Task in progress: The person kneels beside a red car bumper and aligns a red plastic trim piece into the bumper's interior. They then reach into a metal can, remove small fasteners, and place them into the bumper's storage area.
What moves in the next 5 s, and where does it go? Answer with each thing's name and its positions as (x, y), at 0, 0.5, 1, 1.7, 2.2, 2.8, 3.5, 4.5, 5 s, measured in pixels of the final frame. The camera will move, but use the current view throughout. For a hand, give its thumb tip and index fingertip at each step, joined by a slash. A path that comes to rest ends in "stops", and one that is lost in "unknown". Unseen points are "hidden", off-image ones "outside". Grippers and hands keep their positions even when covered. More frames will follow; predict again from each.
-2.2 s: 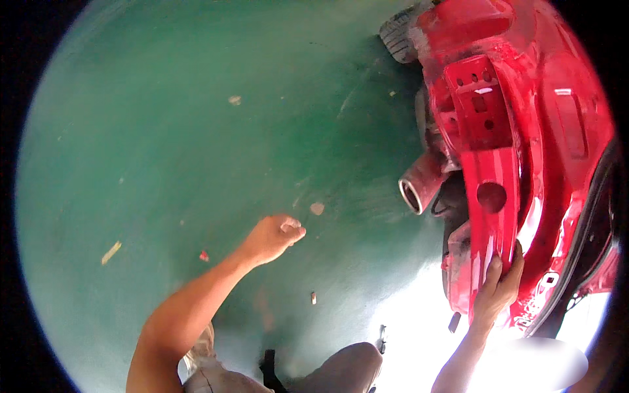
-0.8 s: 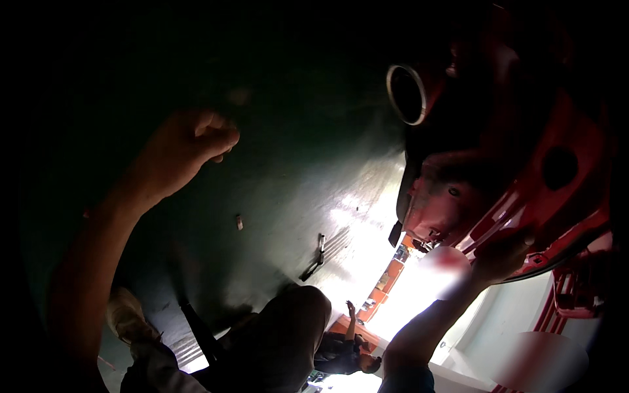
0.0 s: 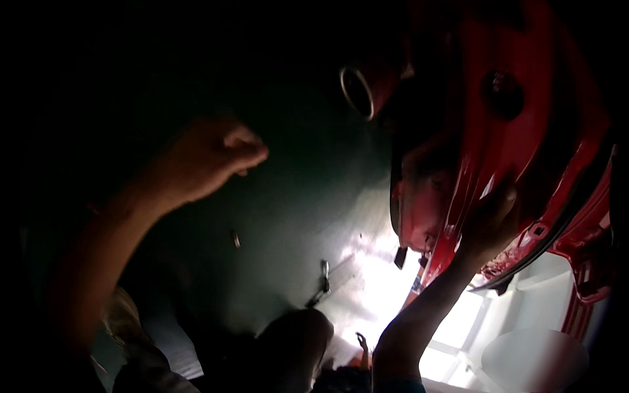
yellow and silver metal can: hidden hidden hidden hidden (326, 340) (326, 340) (298, 322) (313, 328) (313, 328)
black rectangular plastic housing: hidden hidden hidden hidden hidden hidden hidden (335, 300) (300, 293)
long cream plastic clip: hidden hidden hidden hidden hidden hidden (308, 323) (308, 323) (319, 338)
left hand: (266, 155)/(257, 158) (316, 68)/(307, 82) outside outside (152, 141)/(155, 126) (154, 227)/(154, 209) (329, 314)/(329, 306) (332, 293)/(326, 290) (282, 286)/(282, 279)
right hand: (512, 185)/(507, 171) (506, 186)/(504, 174) (500, 182)/(504, 173) (482, 174)/(503, 173) (487, 167)/(495, 173) (358, 293)/(375, 288) (297, 339)/(288, 336) (308, 351)/(308, 345) (285, 309)/(282, 305)

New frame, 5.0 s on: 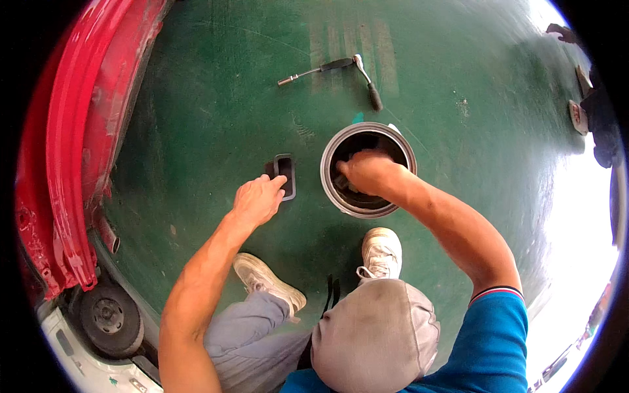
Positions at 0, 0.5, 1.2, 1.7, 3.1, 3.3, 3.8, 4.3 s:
long cream plastic clip: (401, 171) (453, 171) (433, 182) hidden (425, 184) stops
short cream plastic clip: (345, 179) (345, 179) (314, 180) (296, 181) (310, 184) stops
red flange bolt: hidden hidden hidden hidden hidden (427, 144) (431, 158) (434, 169)
left hand: (280, 193)/(280, 183) (307, 192)/(308, 185) (365, 181)/(364, 182) (291, 186)/(285, 180) (301, 190)/(299, 177) (299, 190)/(298, 179) (236, 192)/(238, 179) (224, 226)/(223, 213)
right hand: (350, 174)/(349, 171) (448, 176)/(453, 164) (425, 191)/(427, 181) (394, 174)/(387, 164) (376, 188)/(375, 186) (439, 152)/(437, 143) (412, 177)/(406, 162) (338, 175)/(342, 177)

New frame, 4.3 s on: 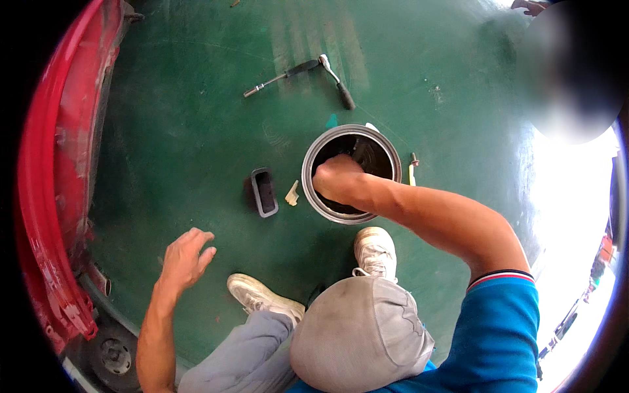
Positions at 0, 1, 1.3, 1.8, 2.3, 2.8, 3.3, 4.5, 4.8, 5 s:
red flange bolt: hidden (415, 152) (427, 158) stops
red flange bolt: hidden hidden hidden hidden hidden hidden hidden (428, 142) (432, 174) (433, 172)
left hand: (212, 252)/(209, 238) (226, 250)/(225, 237) (232, 251)/(231, 236) (233, 260)/(230, 245) (235, 255)/(234, 241) (236, 255)/(235, 240) (240, 251)/(239, 236) (237, 255)/(237, 242) (240, 249)/(240, 236) (243, 251)/(242, 237)
right hand: (319, 180)/(323, 181) (416, 163)/(417, 149) (338, 187)/(335, 187) (331, 187)/(336, 188) (317, 174)/(320, 174) (333, 182)/(335, 176) (442, 142)/(444, 135) (430, 153)/(428, 145) (441, 167)/(442, 152) (376, 183)/(368, 170)

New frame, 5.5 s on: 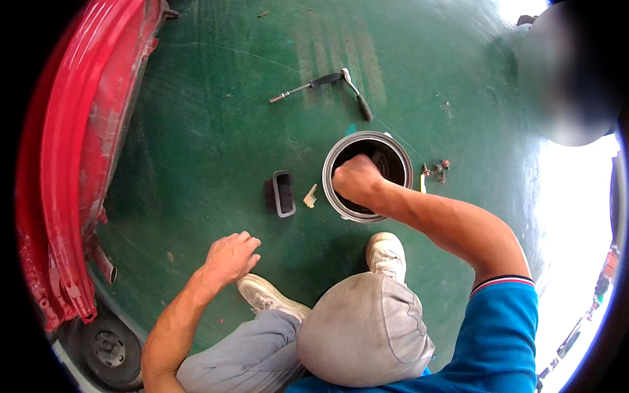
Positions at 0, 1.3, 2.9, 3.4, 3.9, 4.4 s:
left hand: (257, 258)/(255, 246) (267, 251)/(267, 236) (263, 247)/(262, 235) stops
right hand: (347, 184)/(352, 187) (358, 180)/(354, 172) (352, 162)/(355, 156) (349, 168)/(352, 161) (346, 168)/(350, 161) (344, 168)/(345, 165)

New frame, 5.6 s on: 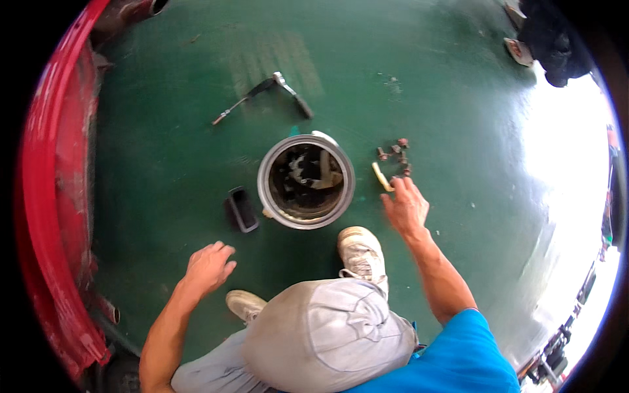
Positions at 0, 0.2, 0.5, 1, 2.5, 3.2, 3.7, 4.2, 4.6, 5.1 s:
yellow and silver metal can: (306, 182) (306, 182) (306, 182) (306, 182) (303, 181) (191, 237) hidden hidden (32, 262) (32, 251)
black rectangular plastic housing: (243, 209) (243, 209) (243, 209) (219, 209) (307, 174) (307, 174) (307, 174) hidden hidden hidden
long cream plastic clip: (381, 178) (380, 182) (394, 186) (295, 196) hidden hidden hidden hidden hidden hidden
left hand: (232, 267)/(231, 254) (229, 258)/(226, 245) (234, 218)/(223, 205) (212, 206)/(205, 198) (274, 185)/(260, 161) (148, 227)/(154, 193) unknown
right hand: (386, 197)/(394, 186) (388, 196)/(395, 185) (394, 199)/(398, 191) (282, 240)/(273, 234) (420, 173)/(425, 162) (404, 149)/(402, 143) (247, 255)/(240, 223) outside/(357, 373) outside/(373, 386) outside

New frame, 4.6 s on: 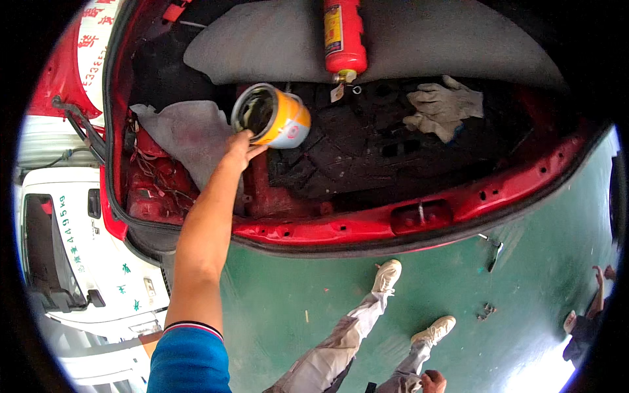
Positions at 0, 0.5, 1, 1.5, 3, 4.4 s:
yellow and silver metal can: (271, 117) (286, 116) (286, 116) (286, 116) hidden hidden
left hand: (254, 130)/(259, 132) (267, 167)/(286, 173) (278, 327)/(275, 325) (302, 358)/(299, 352) (479, 312)/(481, 309) (379, 350)/(380, 334)
right hand: (426, 375)/(427, 372) (394, 376)/(392, 375) outside outside outside outside/(393, 388)

